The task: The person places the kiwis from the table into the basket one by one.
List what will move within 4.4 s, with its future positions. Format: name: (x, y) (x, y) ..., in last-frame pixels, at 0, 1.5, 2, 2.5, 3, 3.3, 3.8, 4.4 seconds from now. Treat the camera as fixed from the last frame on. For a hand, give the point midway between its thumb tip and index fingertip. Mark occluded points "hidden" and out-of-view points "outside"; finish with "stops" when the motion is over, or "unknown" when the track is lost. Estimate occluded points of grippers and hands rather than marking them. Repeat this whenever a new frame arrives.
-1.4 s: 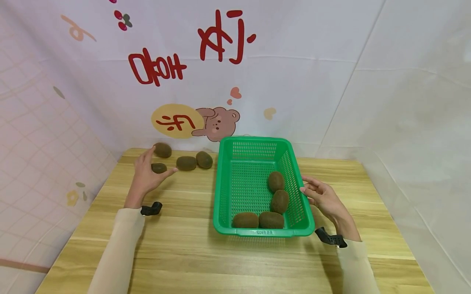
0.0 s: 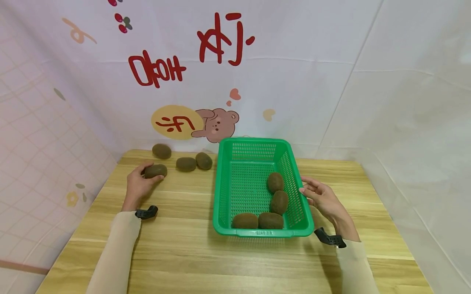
brown kiwi: (155, 171) (167, 166) (172, 162) (179, 160) (186, 160) (190, 160) (197, 161) (210, 164)
left hand: (155, 170) (167, 164) (173, 161) (180, 158) (187, 159) (191, 160) (199, 161) (212, 165)

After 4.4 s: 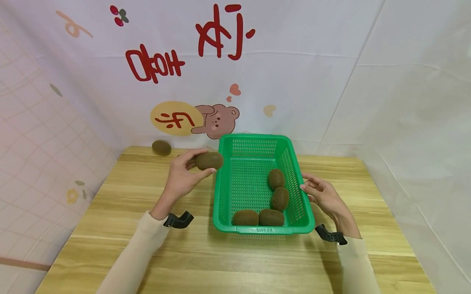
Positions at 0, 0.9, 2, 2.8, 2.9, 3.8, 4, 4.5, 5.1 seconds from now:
brown kiwi: (210, 161) (230, 171) (234, 202) stops
left hand: (211, 162) (233, 172) (225, 166) (207, 156) (205, 156) (191, 157) stops

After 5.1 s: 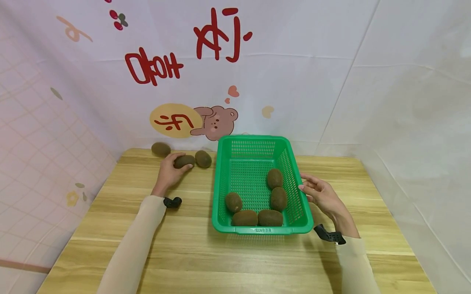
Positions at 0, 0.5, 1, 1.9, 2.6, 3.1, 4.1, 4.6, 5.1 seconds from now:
brown kiwi: (184, 162) (185, 162) (188, 162) (196, 161) (208, 160) (218, 161) (248, 177) stops
left hand: (187, 160) (188, 160) (191, 160) (200, 159) (212, 158) (224, 160) (228, 158) (222, 155) (213, 153)

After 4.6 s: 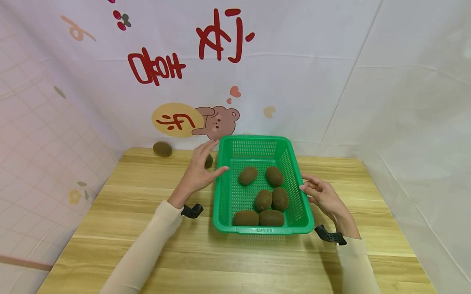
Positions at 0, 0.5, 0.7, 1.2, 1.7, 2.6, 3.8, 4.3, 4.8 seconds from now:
left hand: (223, 155) (215, 153) (211, 152) (205, 153) (208, 156) stops

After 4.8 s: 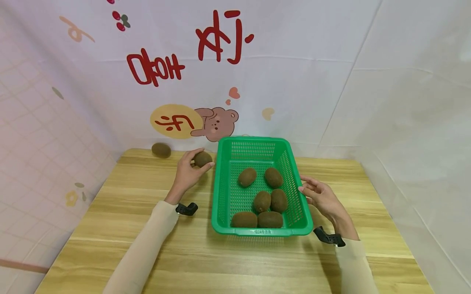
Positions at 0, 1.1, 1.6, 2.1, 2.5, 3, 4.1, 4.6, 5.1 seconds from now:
brown kiwi: (203, 159) (214, 157) (224, 159) (236, 166) (242, 172) (240, 197) stops
left hand: (209, 157) (221, 155) (232, 157) (245, 166) (252, 173) (251, 175) (222, 153) (204, 148) (191, 146)

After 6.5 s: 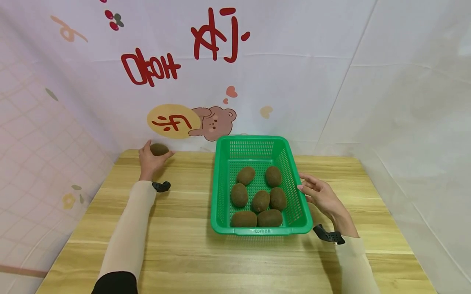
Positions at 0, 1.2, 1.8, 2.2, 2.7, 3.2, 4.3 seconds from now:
brown kiwi: (159, 149) (158, 151) (162, 151) (167, 151) (178, 149) (188, 148) (222, 153)
left hand: (159, 145) (159, 147) (162, 147) (168, 148) (179, 146) (190, 146) (223, 152)

